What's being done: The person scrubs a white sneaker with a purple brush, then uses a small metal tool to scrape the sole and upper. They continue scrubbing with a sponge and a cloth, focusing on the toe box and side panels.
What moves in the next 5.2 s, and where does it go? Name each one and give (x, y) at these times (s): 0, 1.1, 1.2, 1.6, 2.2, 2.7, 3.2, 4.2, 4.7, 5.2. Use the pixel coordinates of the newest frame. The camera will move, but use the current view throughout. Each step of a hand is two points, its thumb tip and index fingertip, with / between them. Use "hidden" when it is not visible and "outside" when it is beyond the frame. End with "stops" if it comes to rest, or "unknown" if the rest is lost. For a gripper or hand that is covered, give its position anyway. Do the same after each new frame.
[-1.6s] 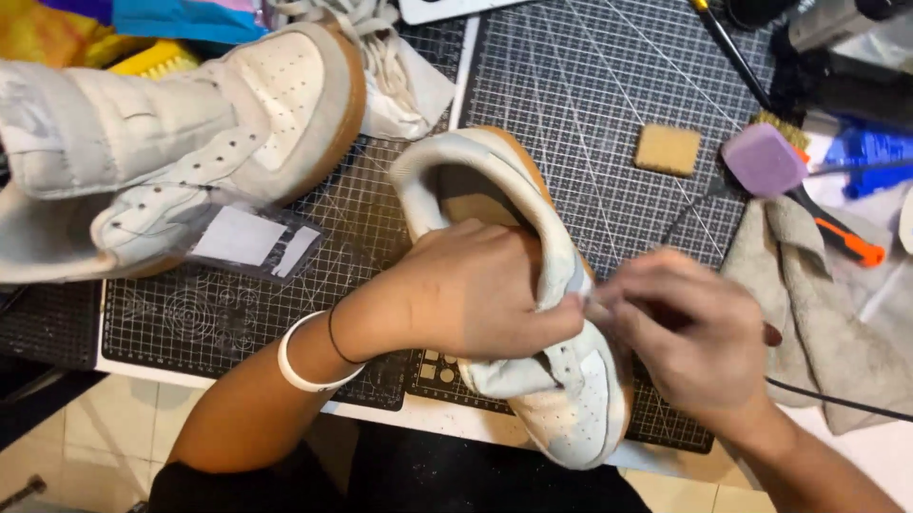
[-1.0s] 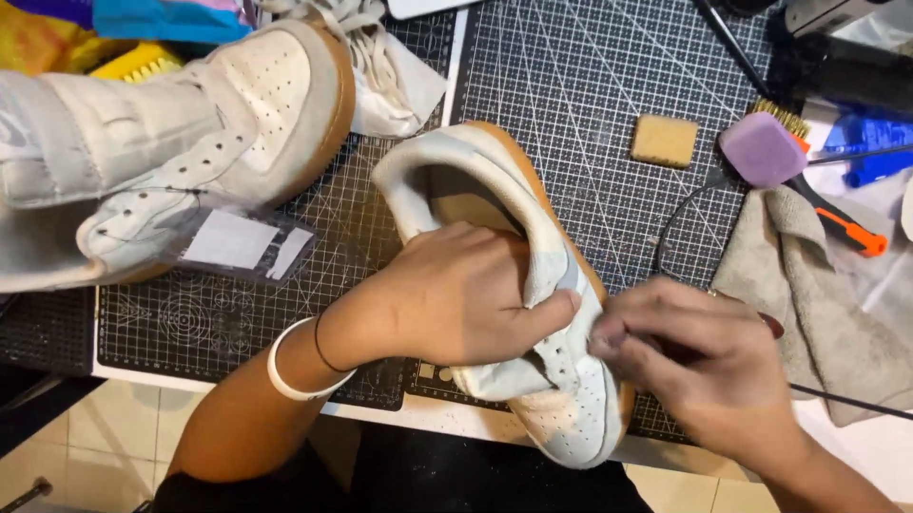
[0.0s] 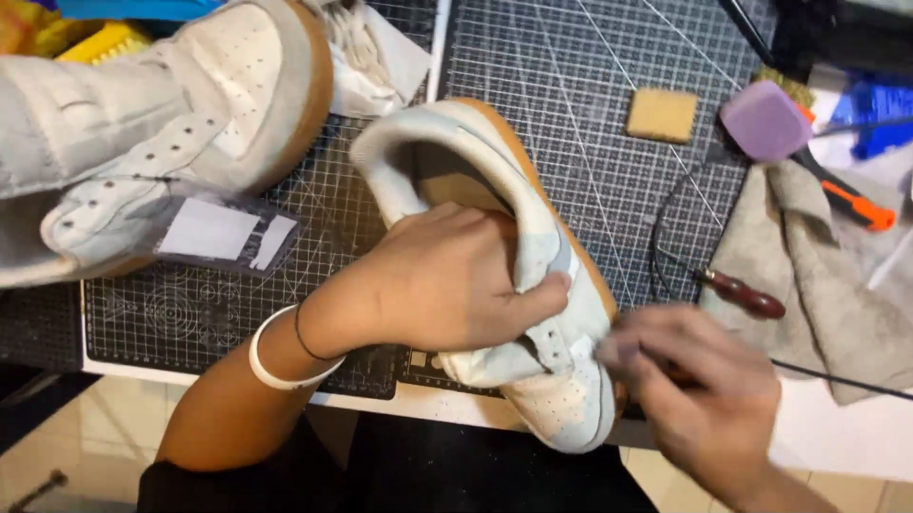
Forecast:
white high-top sneaker with gum sole: (521, 278) (538, 297) (533, 292) (536, 295) (522, 294) (522, 294) (530, 289) (577, 289) (597, 292) (603, 288)
small folded piece of sandpaper: (605, 351) (594, 272) (611, 313) (610, 317) (573, 340) (574, 329) (613, 345) (644, 384) (652, 425) (652, 398)
left hand: (562, 280)/(487, 302) (576, 288)/(522, 313) (571, 284)/(507, 315) (571, 290)/(520, 310) (559, 290)/(493, 307) (561, 292)/(514, 311) (570, 287)/(521, 303) (603, 261)/(545, 293) (618, 251)/(580, 284) (612, 259)/(586, 280)
right hand: (624, 349)/(608, 350) (596, 270)/(598, 269) (607, 308)/(608, 308) (609, 311)/(598, 308) (592, 337)/(568, 343) (587, 334)/(570, 328) (617, 333)/(596, 332) (640, 386)/(642, 380) (650, 407)/(659, 412) (647, 395)/(655, 396)

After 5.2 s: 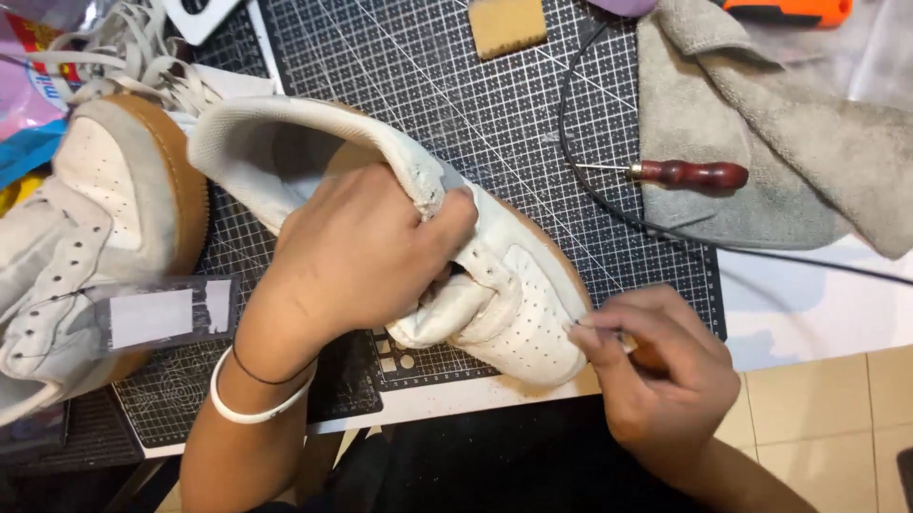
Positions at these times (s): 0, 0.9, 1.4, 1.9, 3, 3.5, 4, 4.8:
white high-top sneaker with gum sole: (435, 242) (433, 246) (405, 286) (437, 292) (413, 264) (409, 276) (395, 285) (404, 272)
small folded piece of sandpaper: (582, 331) (591, 316) (692, 361) (688, 282) (582, 178) (582, 189) (572, 172) (590, 172)
left hand: (446, 206)/(395, 244) (456, 204)/(409, 257) (441, 294)/(434, 287) (460, 383)/(455, 328) (448, 326)/(462, 251) (426, 361)/(454, 263) (418, 371)/(459, 273) (437, 338)/(479, 263)
right hand: (576, 330)/(585, 328) (588, 317)/(591, 320) (690, 355)/(696, 354) (694, 274)/(687, 265) (587, 180)/(588, 183) (589, 192)/(588, 182) (573, 180)/(578, 176) (601, 175)/(601, 186)

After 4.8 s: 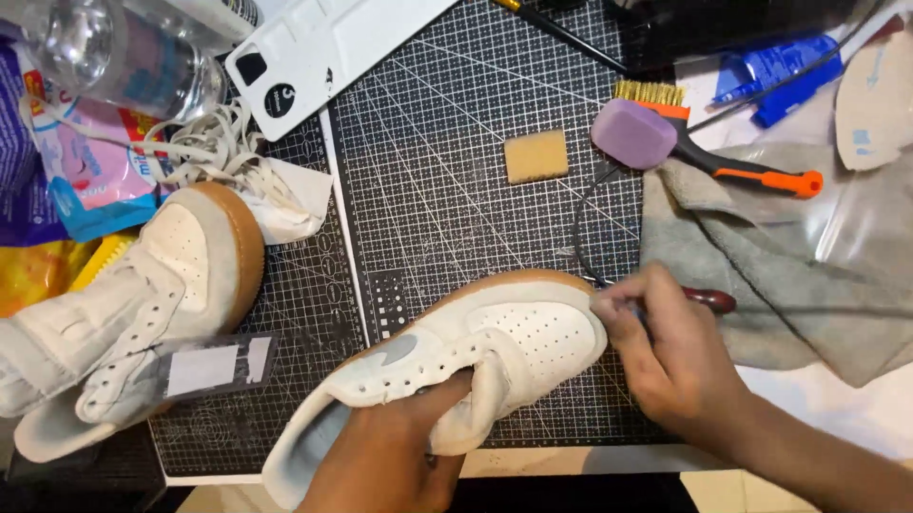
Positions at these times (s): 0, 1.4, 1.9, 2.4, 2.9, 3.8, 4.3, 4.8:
white high-top sneaker with gum sole: (439, 373) (425, 466) (442, 459) (413, 477) (404, 455) (425, 398) (417, 409) (416, 396)
small folded piece of sandpaper: (599, 301) (667, 382) (569, 364) (512, 430) (497, 439) (466, 309) (463, 373) (431, 350)
left hand: (463, 435)/(501, 373) (392, 489)/(394, 406) outside/(384, 419) outside/(396, 440) outside/(379, 432) (449, 464)/(378, 369) (446, 469)/(376, 371) (451, 463)/(375, 363)
right hand: (608, 307)/(607, 311) (662, 398)/(677, 364) (577, 392)/(568, 367) (526, 430)/(503, 418) (529, 459)/(498, 448) (485, 318)/(459, 294) (470, 368)/(452, 360) (447, 377)/(428, 352)

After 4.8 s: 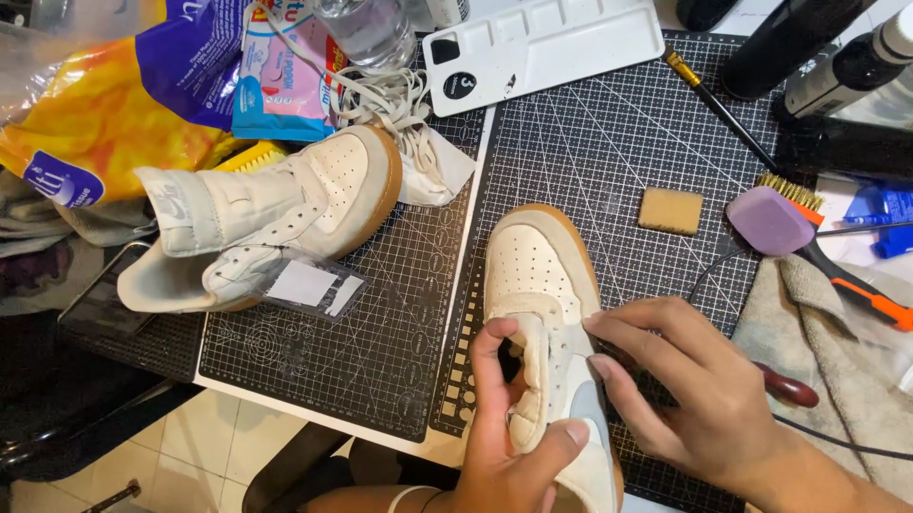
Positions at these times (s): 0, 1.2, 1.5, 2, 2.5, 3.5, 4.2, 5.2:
white high-top sneaker with gum sole: (552, 363) (551, 353) (555, 353) (551, 348) (558, 343) (549, 357) (531, 377) (549, 346)
left hand: (574, 430)/(516, 324) (567, 422)/(519, 325) (569, 423)/(523, 330) (570, 416)/(526, 327) (574, 420)/(527, 328) (551, 425)/(494, 330) (516, 441)/(482, 326) (548, 456)/(574, 338)
right hand: (601, 353)/(594, 325) (602, 381)/(580, 347) (608, 336)/(585, 325) (593, 356)/(583, 319) (615, 371)/(603, 323) (631, 387)/(597, 355) (590, 332)/(570, 292) (627, 313)/(621, 287)

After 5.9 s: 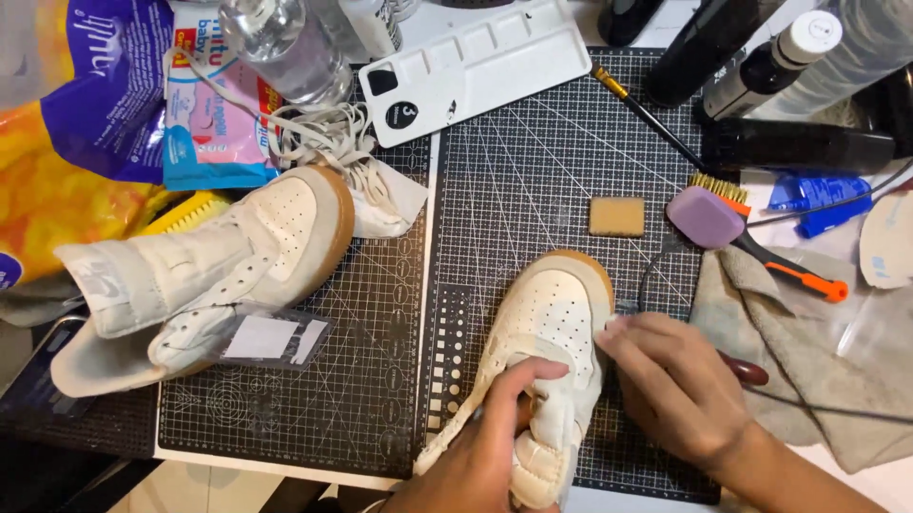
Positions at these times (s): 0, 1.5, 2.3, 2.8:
white high-top sneaker with gum sole: (535, 382) (570, 374) (576, 381) (565, 434)
small folded piece of sandpaper: (611, 325) hidden hidden (582, 296)
left hand: (558, 506)/(563, 365) (622, 497)/(618, 361) (614, 493)/(616, 366) (540, 344)/(529, 292)
right hand: (625, 350)/(607, 329) (630, 278)/(623, 266) (629, 270)/(618, 260) (587, 301)/(573, 284)

